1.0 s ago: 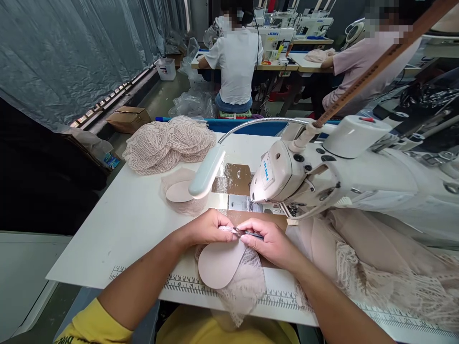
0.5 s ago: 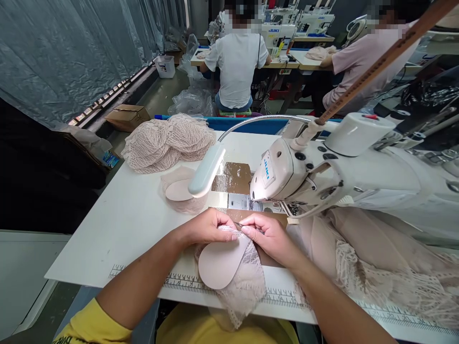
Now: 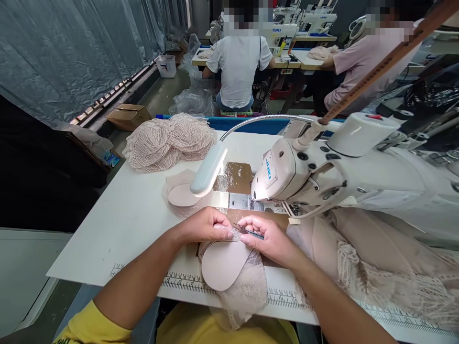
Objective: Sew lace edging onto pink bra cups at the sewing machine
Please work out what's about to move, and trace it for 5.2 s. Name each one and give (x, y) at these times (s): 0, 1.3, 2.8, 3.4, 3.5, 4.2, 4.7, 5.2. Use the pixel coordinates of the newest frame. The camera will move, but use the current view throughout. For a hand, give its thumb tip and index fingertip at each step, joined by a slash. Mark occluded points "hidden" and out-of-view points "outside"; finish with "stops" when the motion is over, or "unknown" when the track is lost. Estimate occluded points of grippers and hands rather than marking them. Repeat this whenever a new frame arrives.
pink bra cup with lace: (229, 268) (240, 279) (237, 271) (237, 273) (237, 274) (240, 285) (255, 293) (264, 307)
pink bra cup with lace: (184, 194) (184, 194) (184, 194) (184, 194) (184, 194) (184, 194) (193, 220) (193, 263)
metal thread snips: (251, 232) (251, 234) (247, 235) (245, 238) (245, 238) (243, 252) (242, 261) (239, 227)
left hand: (234, 236)/(230, 238) (216, 239)/(212, 237) (239, 241)/(232, 245) (239, 243)/(223, 251) (240, 243)/(223, 251) (240, 249)/(226, 254) (207, 204)/(205, 195) (215, 221)/(216, 215)
right hand: (241, 236)/(238, 228) (240, 237)/(243, 243) (242, 236)/(236, 237) (238, 241)/(231, 238) (238, 240)/(232, 239) (244, 227)/(239, 226) (256, 260)/(251, 266) (227, 229)/(235, 238)

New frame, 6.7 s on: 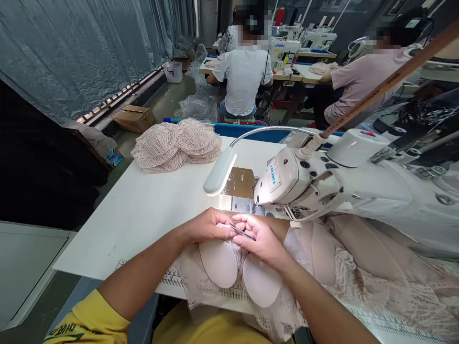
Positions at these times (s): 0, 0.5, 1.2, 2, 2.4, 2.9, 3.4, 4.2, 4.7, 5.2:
pink bra cup with lace: (263, 281) (263, 281) (263, 281) (263, 281) (263, 281) (263, 281) (263, 281) (216, 252) (192, 136) (193, 133)
pink bra cup with lace: (218, 262) (208, 254) (211, 252) (214, 261) (214, 264) (220, 259) (222, 253) (186, 242) (154, 146) (156, 142)
metal thread snips: (242, 232) (242, 228) (237, 225) (240, 229) (239, 229) (244, 228) (251, 230) (228, 234) (281, 256) (320, 272)
left hand: (235, 235)/(231, 239) (219, 229)/(213, 229) (230, 226)/(231, 229) (237, 236)/(224, 240) (238, 241)/(218, 239) (224, 237)/(229, 227) (216, 233)/(218, 229) (177, 231)/(178, 233) (160, 148)/(160, 138) (204, 215)/(207, 210)
right hand: (234, 236)/(232, 223) (233, 232)/(231, 226) (240, 230)/(237, 226) (235, 230)/(232, 232) (234, 231)/(234, 235) (235, 230)/(233, 230) (244, 231)/(244, 232) (228, 234)/(221, 237) (194, 154)/(186, 146) (311, 270)/(309, 264)

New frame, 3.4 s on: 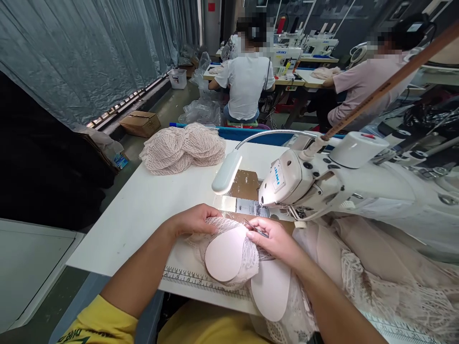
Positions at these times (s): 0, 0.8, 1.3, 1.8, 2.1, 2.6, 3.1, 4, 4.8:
pink bra cup with lace: (272, 290) (222, 251) (198, 140) (198, 136) stops
pink bra cup with lace: (227, 253) (193, 241) (163, 149) (163, 145) stops
metal thread snips: (257, 229) (241, 226) (282, 250) (317, 270) (326, 286) (361, 291) hidden hidden (279, 247)
pink bra cup with lace: hidden hidden hidden hidden (331, 264) (339, 278) (390, 341) (227, 266) (234, 298)
pink bra cup with lace: hidden hidden hidden hidden hidden hidden (386, 277) (217, 235) (228, 225)
left hand: (222, 232)/(224, 229) (184, 230)/(186, 231) (168, 150)/(168, 141) (210, 215)/(213, 210) (342, 275)/(330, 268) (359, 250)/(337, 238) (359, 308)/(348, 311) (233, 273)/(239, 252) (238, 293)/(247, 290)
right hand: (249, 232)/(249, 232) (234, 232)/(227, 236) (201, 156)/(193, 148) (318, 273)/(316, 267) (332, 292)/(327, 289) (368, 291)/(353, 278) (372, 259)/(344, 243) (255, 266)/(238, 252) (284, 257)/(276, 244)

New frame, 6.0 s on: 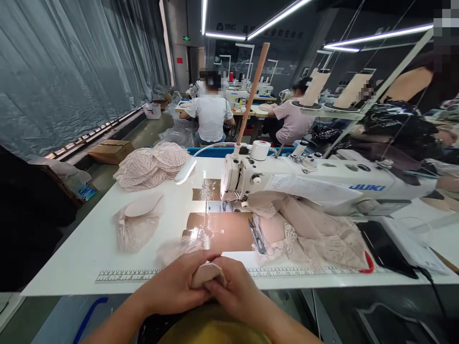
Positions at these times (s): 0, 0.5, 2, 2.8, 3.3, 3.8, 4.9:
pink bra cup with lace: (207, 274) (234, 281) (215, 239) (204, 257) (205, 262) (209, 261) (206, 214)
left hand: (202, 284)/(216, 250) (197, 292)/(208, 274) (216, 254)/(223, 240) (210, 266)/(205, 265) (209, 252)/(205, 258) (214, 255)/(204, 260) (222, 219)/(222, 224)
right hand: (212, 274)/(209, 277) (224, 270)/(227, 271) (222, 241)/(234, 259) (213, 253)/(217, 260) (213, 254)/(217, 261) (214, 249)/(217, 257) (236, 215)/(228, 218)

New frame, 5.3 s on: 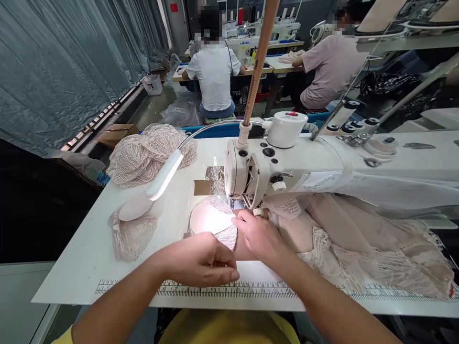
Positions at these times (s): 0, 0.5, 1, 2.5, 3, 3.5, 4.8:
pink bra cup with lace: (213, 223) (212, 222) (211, 214) (172, 235) (170, 232) (122, 231) (122, 231)
pink bra cup with lace: (134, 224) (134, 224) (134, 224) hidden (207, 318) (277, 274) (198, 334)
left hand: (238, 265)/(229, 275) (228, 219)/(234, 214) (227, 214)/(233, 209) unknown
right hand: (240, 224)/(238, 229) (245, 221)/(232, 215) (242, 219)/(233, 214) (216, 280)/(212, 231) (233, 282)/(228, 263) (252, 320)/(248, 306) (228, 337)/outside

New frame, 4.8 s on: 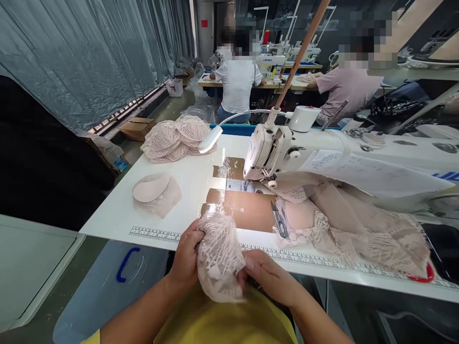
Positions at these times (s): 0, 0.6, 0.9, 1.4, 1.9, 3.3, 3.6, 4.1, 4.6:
pink bra cup with lace: (220, 256) (220, 261) (222, 254) (238, 238) (237, 240) (239, 232) (206, 192) (226, 189) (226, 198)
left hand: (205, 233)/(208, 234) (206, 241)/(209, 248) (217, 251)/(224, 237) (216, 241)/(230, 231) (208, 249)/(211, 216) (236, 214)/(231, 226) (192, 177)/(190, 182) (259, 201)/(248, 208) (245, 199)/(247, 200)
right hand: (244, 259)/(240, 293) (230, 258)/(223, 250) (237, 248)/(232, 248) (244, 236)/(246, 245) (237, 241)/(239, 241) (239, 209)/(241, 218) (266, 203)/(262, 204) (259, 200)/(246, 203) (255, 205)/(245, 203)

